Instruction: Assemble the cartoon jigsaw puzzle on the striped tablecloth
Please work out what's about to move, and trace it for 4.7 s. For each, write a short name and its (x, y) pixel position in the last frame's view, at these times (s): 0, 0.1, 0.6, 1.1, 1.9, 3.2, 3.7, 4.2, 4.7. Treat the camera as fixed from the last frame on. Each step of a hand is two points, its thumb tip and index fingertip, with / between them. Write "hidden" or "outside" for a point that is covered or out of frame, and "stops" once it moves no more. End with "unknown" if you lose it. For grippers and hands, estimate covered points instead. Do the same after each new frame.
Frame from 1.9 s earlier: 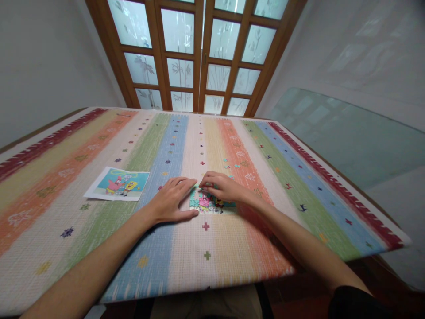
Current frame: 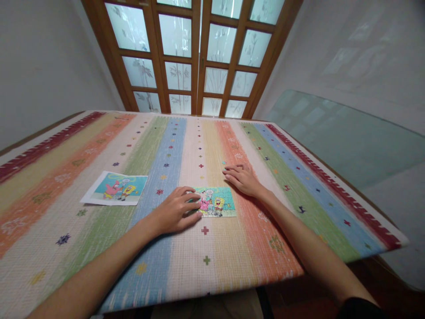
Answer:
teal jigsaw piece: (224, 168) (224, 168) (224, 168) (228, 172) (236, 172) (205, 191) (203, 194) stops
left hand: (201, 215)/(203, 211) (201, 215)/(203, 211) (199, 215)/(203, 210) (193, 200)/(197, 193) (190, 196)/(191, 191) (192, 202)/(190, 191) stops
right hand: (227, 177)/(222, 175) (228, 176)/(222, 174) (231, 173)/(230, 174) (232, 175)/(228, 173) (234, 174)/(233, 174) (208, 192)/(206, 191) (205, 195)/(206, 196) stops

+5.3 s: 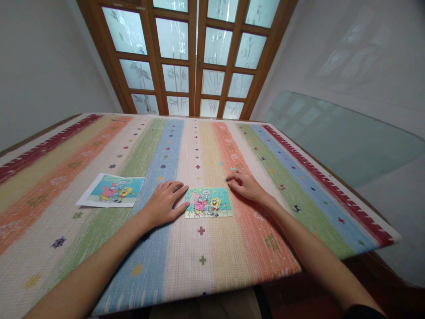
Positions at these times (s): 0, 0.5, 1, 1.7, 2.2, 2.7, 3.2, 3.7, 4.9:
pink and blue jigsaw piece: (226, 183) (226, 181) (225, 183) (217, 186) (194, 200) (190, 201) hidden hidden hidden
left hand: (188, 202)/(189, 190) (188, 201)/(189, 190) (187, 200)/(188, 190) (184, 197)/(189, 189) (184, 198)/(190, 189) (185, 198)/(190, 191) (189, 215)/(199, 206) (189, 215)/(197, 209) (190, 213)/(194, 212)
right hand: (229, 182)/(226, 183) (228, 182)/(228, 184) (226, 183)/(230, 185) (219, 185)/(218, 185) (197, 199)/(193, 200) (209, 187)/(205, 188) (233, 181)/(230, 180) (233, 183)/(230, 183) (233, 183)/(230, 185)

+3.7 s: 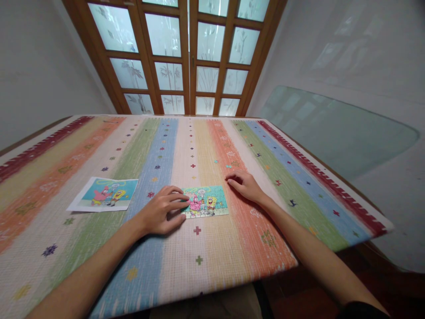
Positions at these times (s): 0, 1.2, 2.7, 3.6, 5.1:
left hand: (185, 216)/(193, 209) (186, 213)/(190, 212) (183, 211)/(185, 210) (186, 213)/(182, 215) (185, 208)/(184, 189)

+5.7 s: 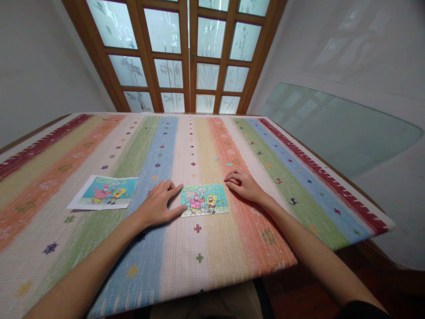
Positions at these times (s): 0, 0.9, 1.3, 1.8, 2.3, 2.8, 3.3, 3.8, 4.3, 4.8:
turquoise jigsaw piece: (229, 164) (229, 164) (228, 166) (229, 171) (227, 174) (213, 180) (201, 186) (191, 186) (182, 187) hidden
right hand: (227, 182)/(225, 185) (230, 175)/(228, 173) (231, 169)/(229, 167) (231, 172)/(232, 173) (228, 174)/(226, 171) (215, 182)/(210, 180) (204, 185)/(198, 186) (195, 189)/(190, 188) (186, 191)/(180, 189) (193, 182)/(188, 185)

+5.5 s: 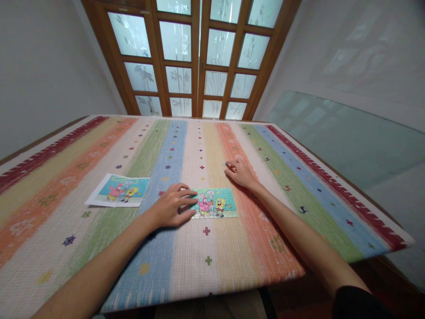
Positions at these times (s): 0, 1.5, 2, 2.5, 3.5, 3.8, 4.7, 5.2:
teal and green jigsaw piece: (226, 164) (223, 174) (203, 194) (200, 195) hidden hidden hidden hidden
right hand: (226, 170)/(225, 165) (224, 175)/(227, 175) (205, 194)/(205, 195) (203, 195)/(201, 197) (234, 188)/(231, 191) (234, 189)/(232, 191) (233, 194)/(231, 196) (233, 194)/(229, 196)

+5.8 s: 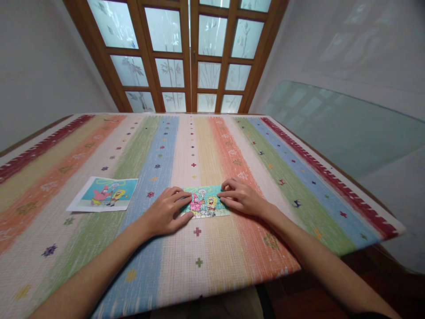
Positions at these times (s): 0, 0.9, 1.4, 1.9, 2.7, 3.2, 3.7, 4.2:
left hand: (192, 214)/(196, 203) (184, 206)/(185, 187) (185, 207)/(186, 192) (192, 203)/(195, 189) (220, 213)/(226, 203) stops
right hand: (221, 199)/(217, 201) (228, 187)/(225, 188) (227, 190)/(223, 192) (227, 189)/(224, 192) (226, 193)/(232, 203) (232, 190)/(228, 194) (223, 192)/(226, 194) (223, 192)/(224, 190)

